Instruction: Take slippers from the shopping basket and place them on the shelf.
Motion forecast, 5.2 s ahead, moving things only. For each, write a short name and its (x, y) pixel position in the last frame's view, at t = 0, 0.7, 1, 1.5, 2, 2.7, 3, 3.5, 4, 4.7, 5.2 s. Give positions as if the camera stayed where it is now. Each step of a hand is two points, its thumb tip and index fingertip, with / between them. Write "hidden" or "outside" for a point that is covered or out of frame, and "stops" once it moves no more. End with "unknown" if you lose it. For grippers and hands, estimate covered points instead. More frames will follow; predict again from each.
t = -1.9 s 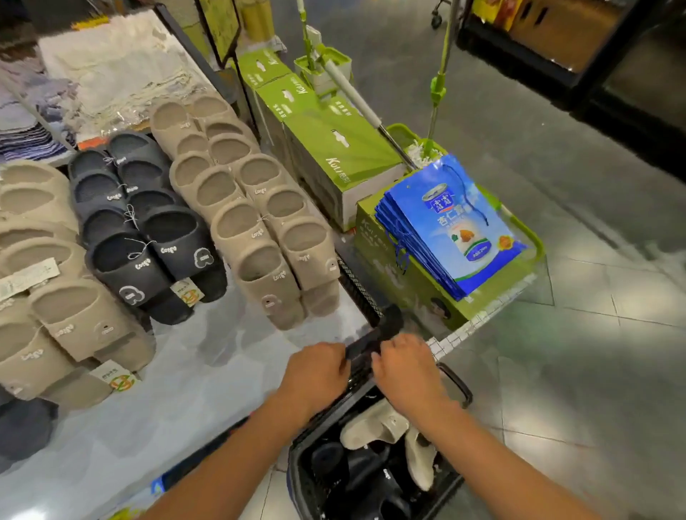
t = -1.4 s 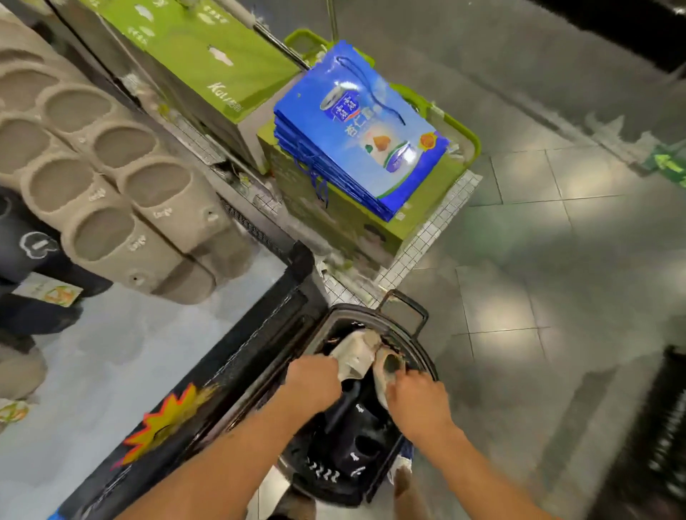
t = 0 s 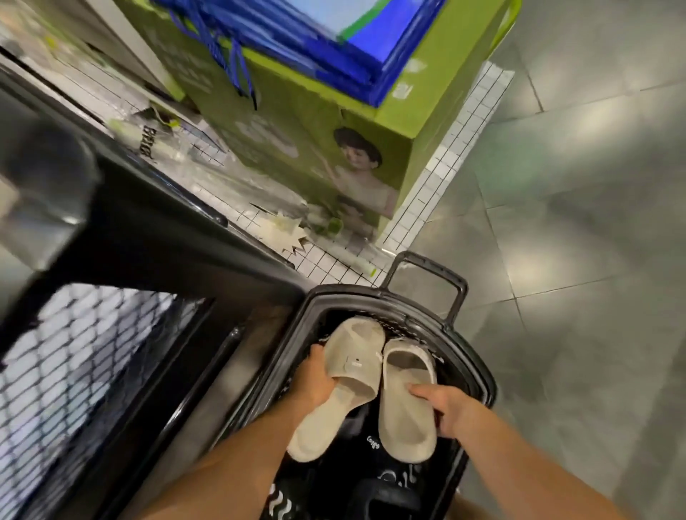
beige slipper (left foot): (341, 386) outside hidden hidden outside outside outside outside outside outside outside
beige slipper (right foot): (407, 400) outside hidden hidden outside outside outside outside outside outside outside

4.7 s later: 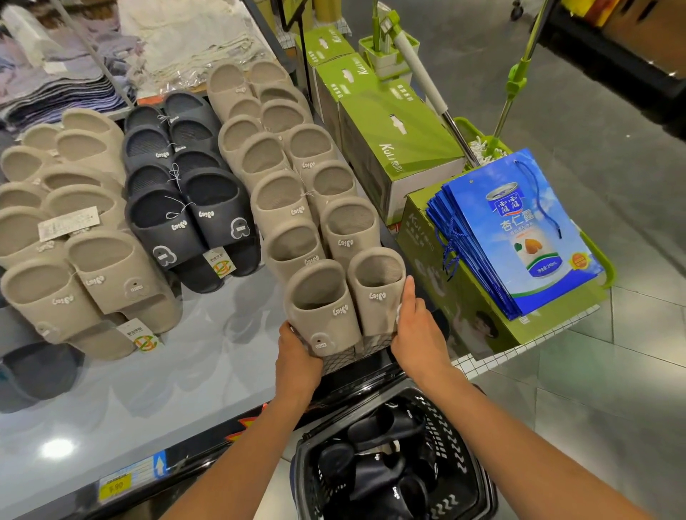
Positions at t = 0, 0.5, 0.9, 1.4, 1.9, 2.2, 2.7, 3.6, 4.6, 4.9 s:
black slipper (right foot): hidden hidden hidden hidden outside outside outside (376, 504) (374, 519) (377, 517)
black slipper (left foot): hidden hidden hidden hidden hidden hidden (397, 481) (379, 466) (353, 483) (350, 489)
left hand: (326, 348)/(301, 322) (328, 357)/(299, 314) (329, 359)/(288, 319) (321, 351)/(311, 367) (407, 439)/(387, 433) (400, 485)/(388, 476) (381, 473)/(378, 475) (367, 465)/(380, 455) (369, 489)/(389, 480) (360, 498)/(372, 494)
right hand: (397, 333)/(415, 275) (397, 333)/(418, 277) (395, 333)/(418, 279) (402, 346)/(416, 331) (461, 457)/(464, 470) outside outside (395, 494)/(397, 496) (406, 514)/(398, 512) (412, 510)/(402, 507)

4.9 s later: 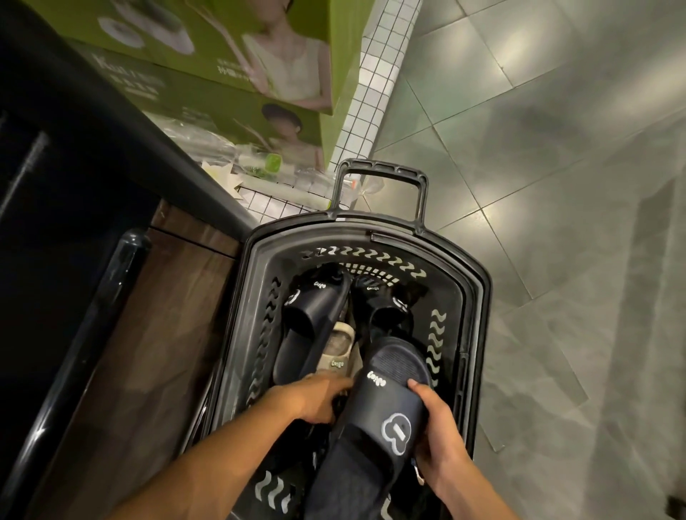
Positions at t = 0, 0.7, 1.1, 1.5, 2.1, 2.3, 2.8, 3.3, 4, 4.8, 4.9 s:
black slipper (right foot): (372, 431) (430, 411) (616, 385) hidden hidden hidden hidden hidden hidden hidden hidden
black slipper (left foot): (325, 423) (344, 392) (347, 378) hidden hidden hidden hidden hidden hidden hidden hidden
left hand: (342, 422)/(356, 397) (327, 369)/(335, 351) (274, 276)/(287, 281) unknown
right hand: (402, 383)/(392, 386) (461, 329)/(435, 335) outside/(620, 211) unknown

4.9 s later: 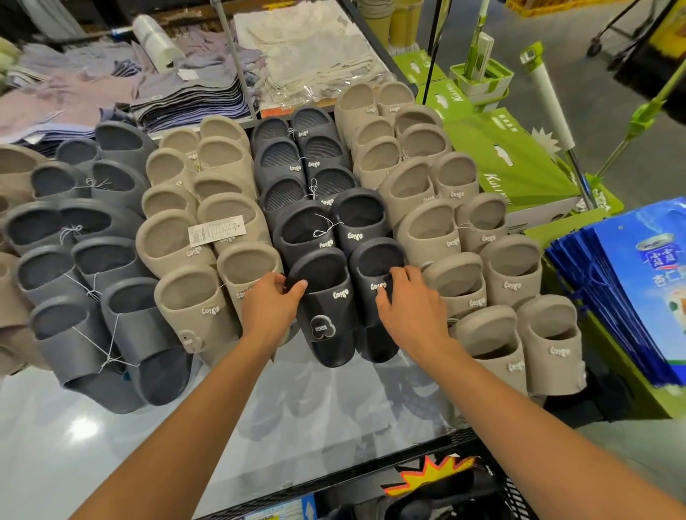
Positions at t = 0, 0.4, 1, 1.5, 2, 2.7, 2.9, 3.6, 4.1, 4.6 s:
black slipper (left foot): hidden hidden hidden (497, 494) (497, 494) (473, 485) (476, 490) (491, 511) outside outside
left hand: (302, 275)/(289, 278) (307, 292)/(293, 307) (489, 444)/(468, 433) outside (501, 519)/(490, 510) (475, 486)/(476, 458) (485, 498)/(477, 459) (507, 509)/(489, 492) outside outside/(643, 481)
right hand: (382, 283)/(393, 270) (388, 302)/(396, 307) (525, 510)/(548, 519) outside outside outside outside outside outside outside

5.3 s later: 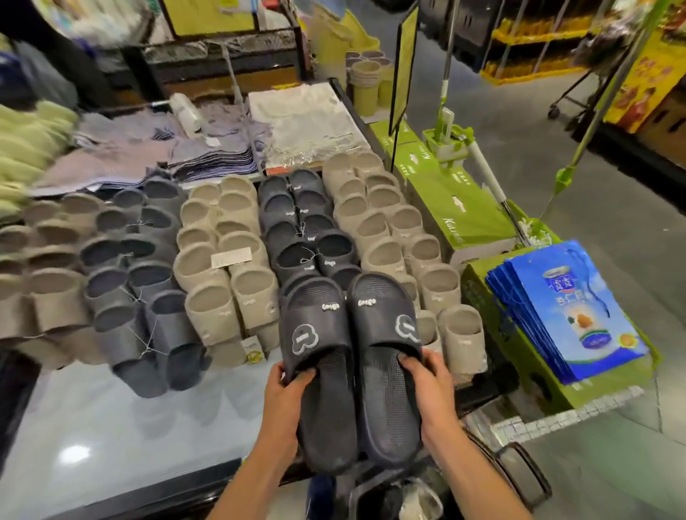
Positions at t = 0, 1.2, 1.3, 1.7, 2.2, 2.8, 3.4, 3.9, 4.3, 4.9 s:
black slipper (left foot): (319, 372) (304, 334) (306, 334) (308, 338) (310, 349) (316, 350) stops
black slipper (right foot): (386, 367) (356, 330) (357, 331) (358, 341) (358, 347) (364, 348) (365, 349) (364, 347) (362, 342) (362, 339)
left hand: (315, 370)/(307, 359) (304, 347)/(290, 336) (306, 348)/(288, 340) (305, 353)/(289, 344) (307, 373)/(292, 360) (316, 374)/(297, 362) (316, 375)/(298, 362) (315, 377)/(298, 363) (316, 378)/(303, 363) (314, 376)/(303, 360)
right hand: (403, 358)/(403, 354) (379, 340)/(375, 329) (380, 342)/(376, 332) (383, 359)/(377, 345) (379, 367)/(376, 351) (380, 380)/(379, 375) (380, 380)/(377, 376) (369, 379)/(378, 359) (371, 373)/(374, 363) (369, 358)/(367, 350)

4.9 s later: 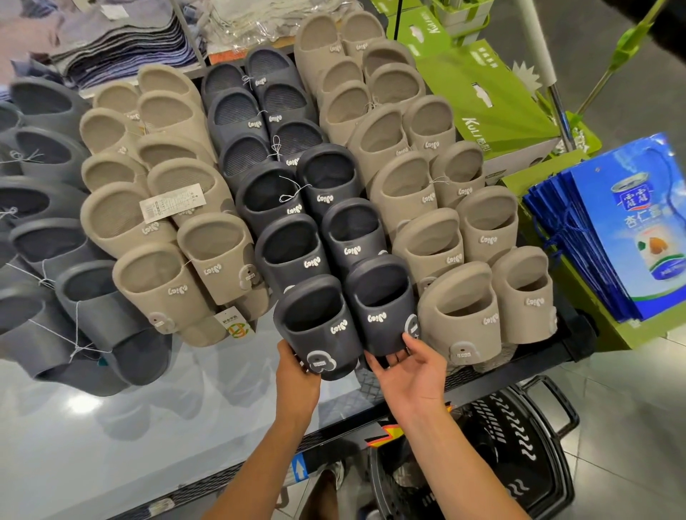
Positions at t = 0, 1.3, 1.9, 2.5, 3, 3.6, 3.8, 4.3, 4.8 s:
black slipper (right foot): hidden hidden hidden (483, 464) (483, 464) (469, 456) (461, 454) (496, 472) outside
black slipper (left foot): hidden hidden hidden (416, 453) (416, 453) (419, 473) (441, 483) (464, 476) (596, 519)
left hand: (319, 357)/(302, 338) (336, 394)/(327, 395) (527, 480)/(511, 464) (471, 468)/(470, 462) (428, 431)/(438, 433) (413, 456)/(426, 467) (437, 474)/(438, 468) (463, 460)/(464, 453) (567, 461)/(560, 461)
right hand: (396, 335)/(390, 320) (406, 438)/(415, 429) outside outside (491, 476)/(498, 479) (482, 451)/(496, 456) (473, 450)/(491, 460) (505, 468)/(517, 463) outside

